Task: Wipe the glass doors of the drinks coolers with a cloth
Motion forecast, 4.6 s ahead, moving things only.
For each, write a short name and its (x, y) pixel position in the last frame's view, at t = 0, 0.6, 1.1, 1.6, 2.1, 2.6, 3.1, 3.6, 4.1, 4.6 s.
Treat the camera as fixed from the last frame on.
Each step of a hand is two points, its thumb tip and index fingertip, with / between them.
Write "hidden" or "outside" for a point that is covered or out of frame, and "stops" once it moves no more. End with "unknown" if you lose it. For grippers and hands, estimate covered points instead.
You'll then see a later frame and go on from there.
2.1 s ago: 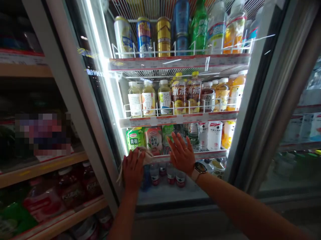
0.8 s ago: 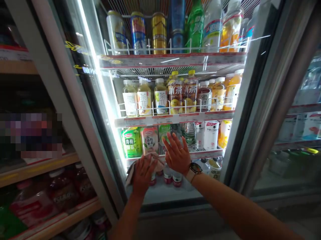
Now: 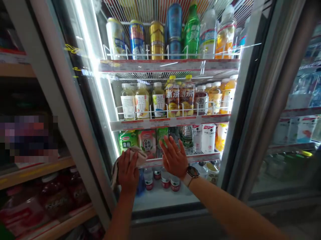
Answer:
light beige cleaning cloth: (129, 158) (131, 161) (151, 167) (114, 158) (152, 165) (125, 161) (142, 161) (133, 163) (138, 160) (142, 164)
left hand: (133, 164)/(135, 155) (134, 167)/(135, 158) (156, 173)/(157, 162) (124, 164)/(113, 156) (157, 170)/(158, 159) (134, 165)/(129, 156) (146, 168)/(144, 158) (142, 169)/(139, 159) (142, 167)/(137, 158) (150, 170)/(148, 159)

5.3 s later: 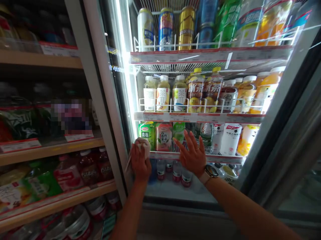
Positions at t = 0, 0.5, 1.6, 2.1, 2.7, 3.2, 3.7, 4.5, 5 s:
light beige cleaning cloth: (141, 148) (159, 149) (139, 148) (169, 148) (160, 149) (143, 143) (167, 150) (152, 147) (146, 144)
left hand: (147, 156)/(143, 146) (159, 155)/(160, 145) (146, 154)/(139, 144) (171, 154)/(171, 143) (168, 155)/(164, 144) (148, 150)/(143, 140) (173, 156)/(170, 145) (161, 153)/(156, 143) (150, 152)/(147, 143)

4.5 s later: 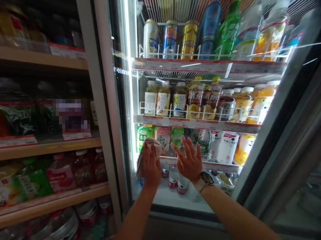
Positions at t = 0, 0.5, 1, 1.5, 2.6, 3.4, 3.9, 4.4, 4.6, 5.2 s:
light beige cleaning cloth: (150, 151) (145, 148) (159, 142) (122, 111) (151, 134) (154, 132) (156, 156) (153, 161) (147, 158) (136, 171)
left hand: (158, 157)/(154, 147) (148, 155)/(145, 146) (160, 150)/(160, 139) (126, 120)/(121, 106) (153, 142)/(157, 128) (158, 141)/(162, 127) (153, 156)/(166, 150) (151, 164)/(162, 158) (145, 159)/(156, 154) (135, 174)/(139, 165)

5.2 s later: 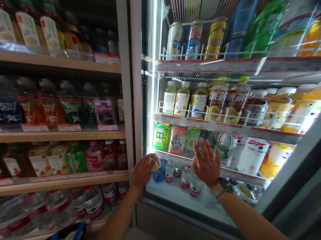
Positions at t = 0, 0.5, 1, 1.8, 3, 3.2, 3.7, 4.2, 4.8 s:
light beige cleaning cloth: (152, 164) (144, 144) (171, 154) (173, 152) (149, 144) (177, 154) (143, 140) (186, 151) (149, 141)
left hand: (150, 166)/(155, 159) (151, 149)/(144, 139) (169, 161)/(173, 151) (171, 158)/(174, 148) (155, 150)/(150, 141) (181, 161)/(181, 150) (148, 148)/(145, 137) (187, 157)/(191, 147) (156, 148)/(151, 137)

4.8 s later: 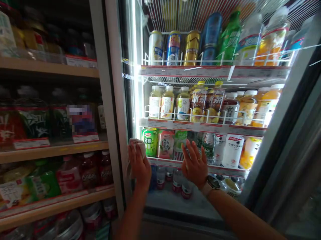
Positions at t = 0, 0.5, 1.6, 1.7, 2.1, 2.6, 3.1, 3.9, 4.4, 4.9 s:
light beige cleaning cloth: (136, 149) (157, 149) (125, 150) (131, 152) (173, 160) (131, 152) (171, 164) (174, 162) (127, 151) (174, 157)
left hand: (144, 155)/(138, 145) (158, 158)/(157, 147) (132, 158)/(126, 147) (137, 159)/(132, 148) (177, 166)/(180, 157) (138, 159)/(130, 150) (170, 170)/(175, 161) (177, 170)/(178, 158) (135, 156)/(127, 146) (174, 166)/(178, 155)

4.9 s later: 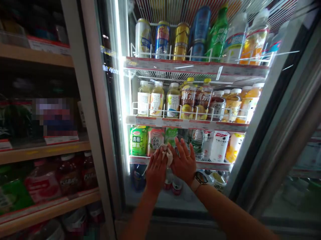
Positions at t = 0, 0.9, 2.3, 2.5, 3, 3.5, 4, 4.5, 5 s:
light beige cleaning cloth: (164, 155) (163, 161) (114, 153) (129, 157) (144, 154) (137, 159) (147, 156) (148, 156) (117, 153)
left hand: (164, 165)/(167, 154) (168, 167)/(169, 157) (123, 161)/(113, 150) (137, 164)/(131, 154) (144, 163)/(144, 154) (144, 164)/(139, 154) (148, 164)/(147, 154) (156, 164)/(153, 153) (126, 162)/(120, 150)

